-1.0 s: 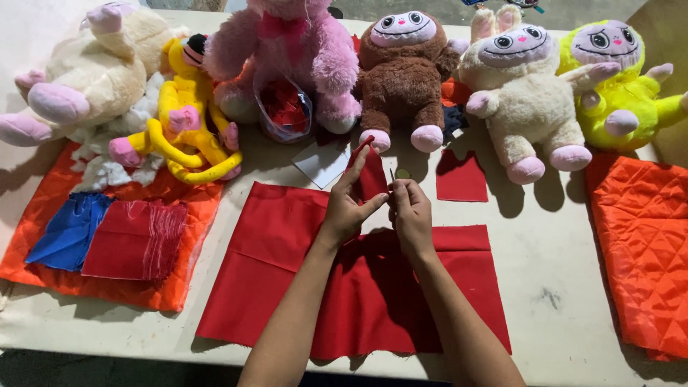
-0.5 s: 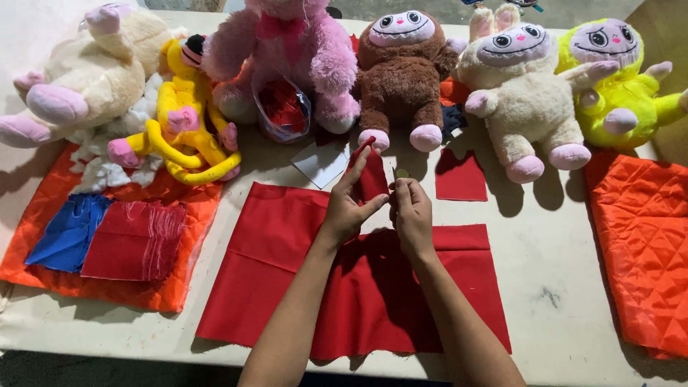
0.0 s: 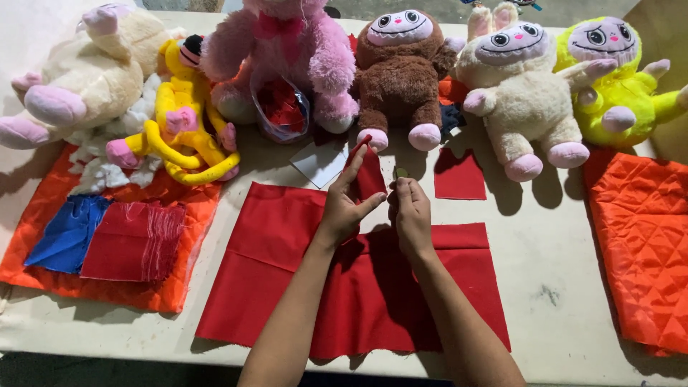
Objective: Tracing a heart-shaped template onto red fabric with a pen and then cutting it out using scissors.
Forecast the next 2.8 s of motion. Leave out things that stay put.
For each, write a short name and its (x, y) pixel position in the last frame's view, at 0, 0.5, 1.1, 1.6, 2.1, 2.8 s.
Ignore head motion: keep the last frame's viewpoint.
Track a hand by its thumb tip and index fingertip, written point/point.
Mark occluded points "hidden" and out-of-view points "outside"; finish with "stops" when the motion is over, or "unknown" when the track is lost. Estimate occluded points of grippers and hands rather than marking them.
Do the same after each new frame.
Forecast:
small red fabric cutout: (369, 172) (374, 179) (379, 184) (384, 186) (377, 180) (351, 163)
small scissors: (397, 187) (404, 182) (430, 170) (425, 175) (400, 183) (389, 187)
left hand: (384, 196)/(363, 144) (388, 204)/(373, 150) (392, 213)/(383, 158) (394, 218)/(389, 162) (392, 209)/(378, 152) (366, 179)/(359, 163)
right hand: (402, 179)/(390, 188) (397, 178)/(391, 180) (420, 171)/(415, 177) (411, 177)/(406, 180) (388, 188)/(389, 186) (398, 178)/(380, 190)

